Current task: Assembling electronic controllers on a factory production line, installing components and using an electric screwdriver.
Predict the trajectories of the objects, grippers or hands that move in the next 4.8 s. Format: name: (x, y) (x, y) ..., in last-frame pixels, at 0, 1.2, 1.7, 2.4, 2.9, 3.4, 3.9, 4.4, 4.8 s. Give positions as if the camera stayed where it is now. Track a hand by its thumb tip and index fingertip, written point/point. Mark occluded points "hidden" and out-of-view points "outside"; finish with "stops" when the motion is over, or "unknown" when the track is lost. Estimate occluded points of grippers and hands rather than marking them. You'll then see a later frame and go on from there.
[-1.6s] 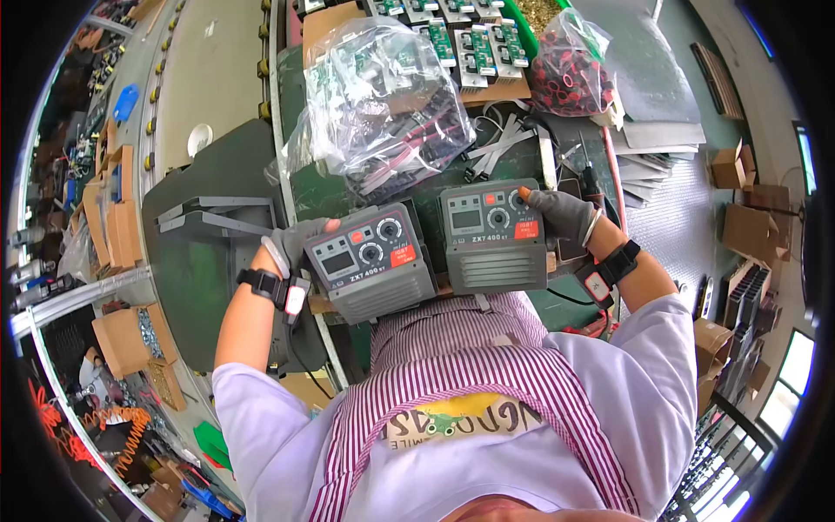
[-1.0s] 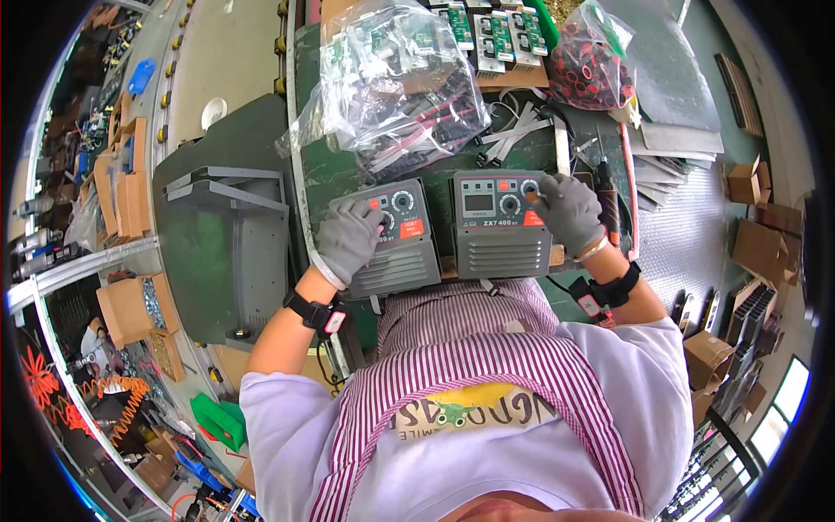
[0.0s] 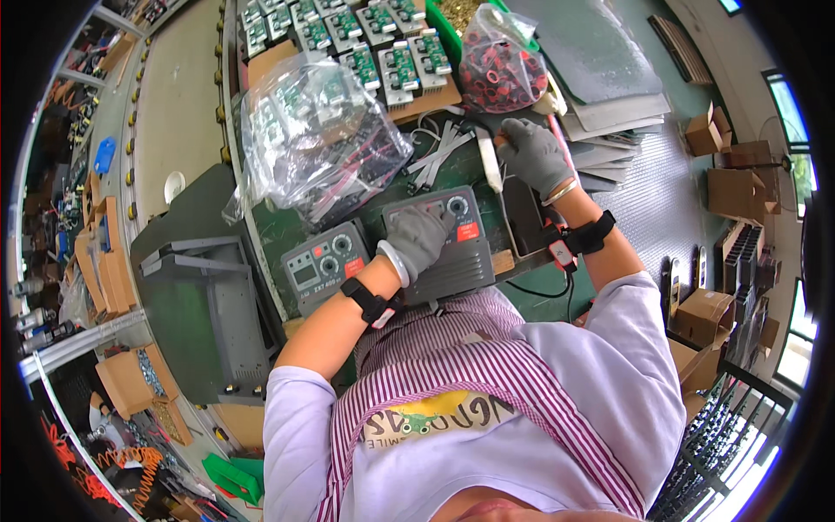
grey welder control panel: (441, 245) (451, 211) (415, 210) hidden hidden hidden hidden hidden hidden
left hand: (437, 230)/(436, 219) (474, 188)/(469, 182) (466, 167)/(457, 167) (387, 211)/(384, 214) (365, 224)/(370, 224) (322, 358)/(340, 350) (326, 443)/(327, 441) (331, 439)/(330, 435) (348, 432)/(340, 417)
right hand: (502, 142)/(503, 134) (540, 63)/(529, 53) (451, 32)/(449, 10) (304, 59)/(291, 43) (268, 92)/(253, 84) (320, 360)/(307, 363) (365, 456)/(353, 468) (322, 450)/(309, 453) (334, 436)/(329, 431)

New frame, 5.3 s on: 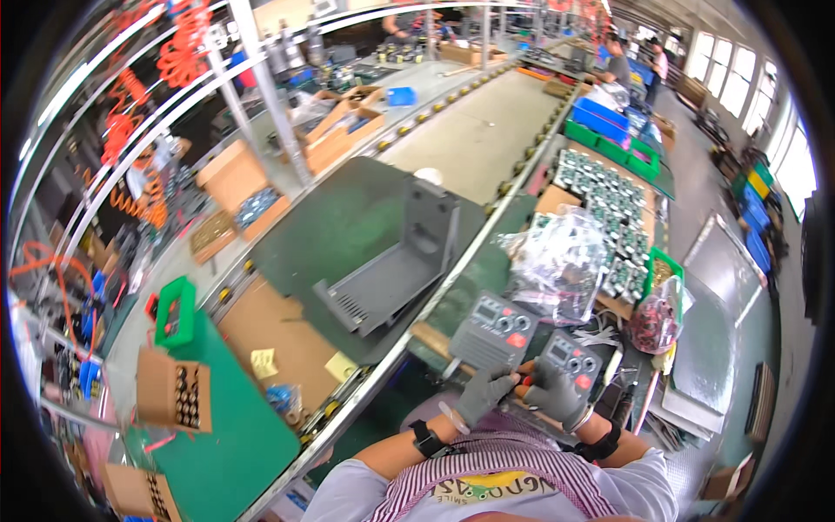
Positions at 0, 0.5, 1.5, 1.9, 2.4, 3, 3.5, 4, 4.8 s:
grey welder control panel: (493, 334) (493, 334) (489, 322) (488, 325) (492, 317) (490, 324) (489, 324) (492, 324) (499, 326)
red-capped knob: hidden (535, 340) (507, 327) (504, 327) (503, 317) stops
red-capped knob: hidden hidden (453, 339) (458, 345) (493, 340) (524, 326) (522, 329) (520, 320) (519, 316)
red-capped knob: hidden hidden hidden hidden hidden (475, 353) (475, 351) (482, 351) (588, 362)
left hand: (514, 374)/(516, 382) (509, 339)/(507, 337) (452, 328)/(455, 338) (454, 338)/(459, 340) (482, 336)/(488, 336) (477, 346)/(484, 351) (473, 342)/(482, 345) (484, 344)/(488, 350) (541, 377)/(543, 376)
right hand: (522, 383)/(522, 372) (537, 349)/(535, 330) (511, 331)/(513, 320) (507, 332)/(510, 324) (503, 348)/(500, 331) (528, 328)/(526, 312) (528, 328)/(526, 320) (515, 335)/(517, 314) (584, 372)/(586, 355)

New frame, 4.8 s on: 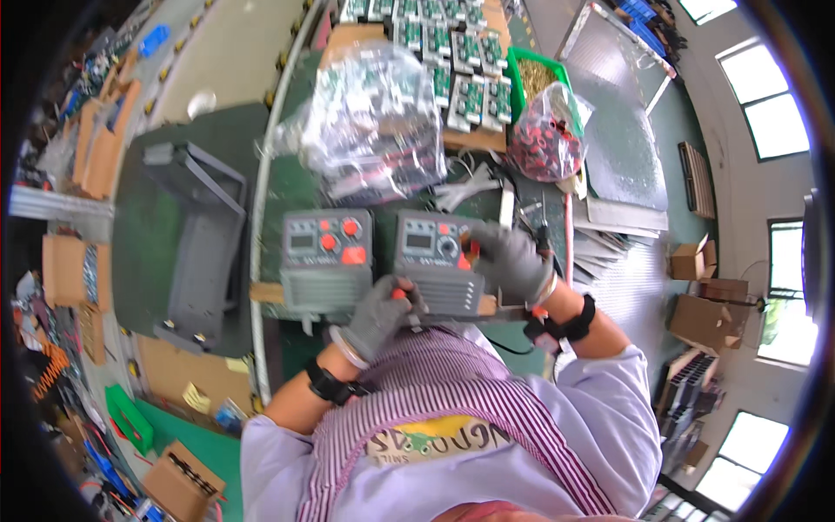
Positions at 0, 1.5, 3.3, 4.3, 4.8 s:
grey welder control panel: (326, 261) (326, 261) (333, 270) (298, 441) (94, 459)
grey welder control panel: (438, 262) (438, 262) (440, 267) (438, 291) (75, 274)
red-capped knob: (329, 243) (329, 243) (329, 243) (319, 266) hidden
red-capped knob: (351, 228) (351, 228) (351, 228) (342, 243) hidden
red-capped knob: (470, 245) hidden (444, 247) (420, 228) hidden
red-capped knob: (399, 295) (431, 280) (464, 237) (428, 203) hidden
left hand: (411, 297)/(417, 289) (418, 273)/(430, 267) (318, 276)/(289, 262) (247, 360)/(270, 310) (122, 404)/(126, 398)
right hand: (470, 262)/(463, 239) (446, 281)/(436, 258) (476, 276)/(483, 271) (460, 254)/(446, 246) (132, 358)/(120, 330)

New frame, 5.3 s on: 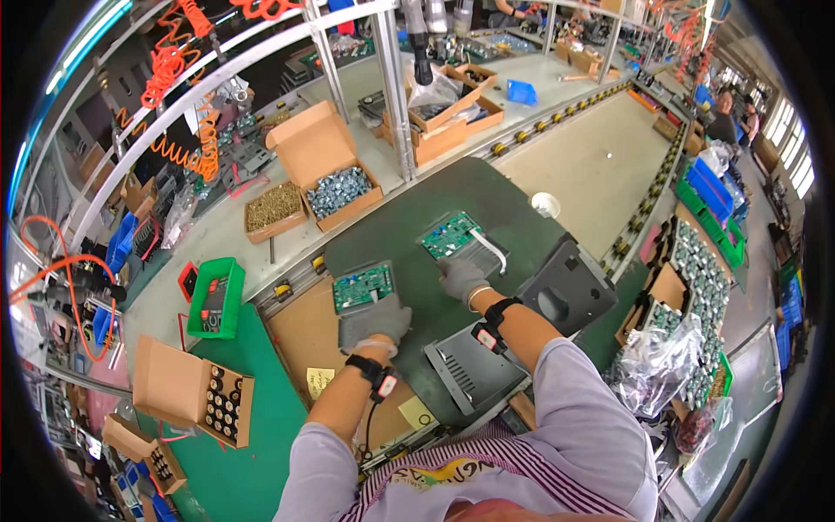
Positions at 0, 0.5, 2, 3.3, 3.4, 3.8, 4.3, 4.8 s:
grey welder control panel: (367, 303) (442, 201) stops
grey welder control panel: (462, 248) (479, 176) stops
left hand: (407, 308)/(395, 307) (370, 301)/(362, 301) (369, 362)/(374, 361) (408, 428)/(408, 415) (388, 429)/(387, 417) (328, 441)/(329, 429) (329, 411)/(328, 397) (302, 396)/(301, 379)
right hand: (441, 277)/(441, 269) (435, 278)/(444, 279) (585, 389)/(586, 379) (609, 460)/(604, 452) (610, 461)/(605, 453) (590, 445)/(590, 430) (586, 462)/(581, 448) (585, 460)/(581, 445)

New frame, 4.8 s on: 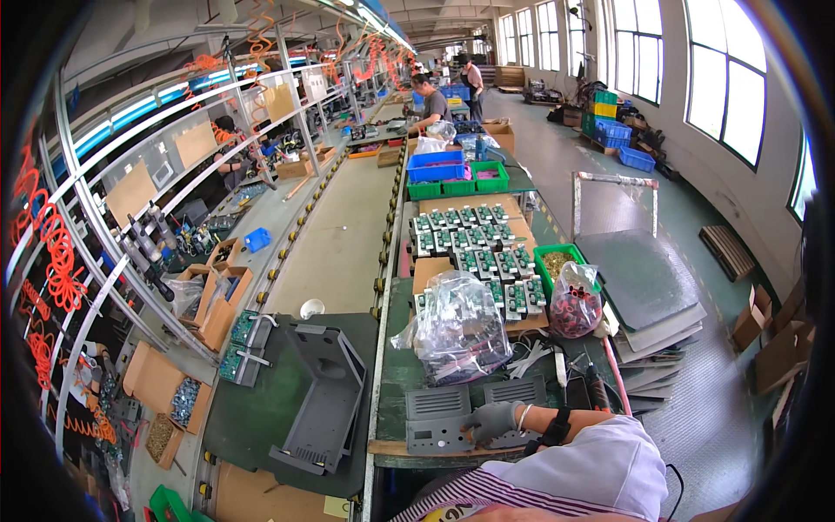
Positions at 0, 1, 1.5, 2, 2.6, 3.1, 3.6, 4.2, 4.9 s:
left hand: outside outside outside/(293, 518) outside outside unknown
right hand: (471, 440)/(465, 432) (452, 429)/(445, 423) (456, 430)/(449, 423) (436, 446)/(427, 445) outside unknown

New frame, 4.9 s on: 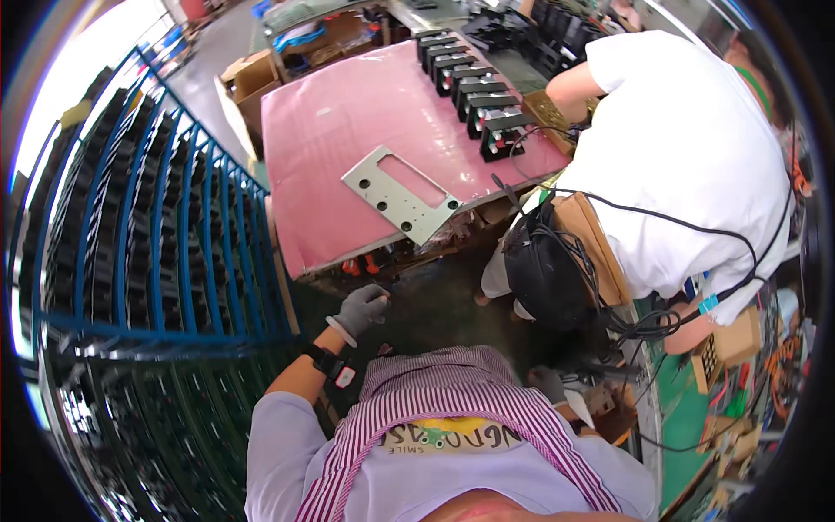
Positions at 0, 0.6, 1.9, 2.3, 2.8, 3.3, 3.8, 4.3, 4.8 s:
black module with heat sink: (505, 136) (514, 148) (415, 256) (527, 464) outside outside outside (697, 519) (698, 493)
black module with heat sink: (492, 114) (492, 114) (354, 145) (504, 384) outside outside (681, 504) (682, 480) (681, 484)
left hand: (390, 299)/(392, 299) (415, 120)/(420, 130) (322, 137)/(324, 153) (485, 351)/(479, 357) (626, 502)/(618, 502) (672, 508)/(666, 506) (691, 487)/(686, 486) (693, 459)/(686, 461) (682, 480)/(678, 480)
right hand: (526, 370)/(528, 365) (532, 115)/(538, 117) (474, 236)/(471, 232) (551, 501)/(552, 493) outside outside outside unknown

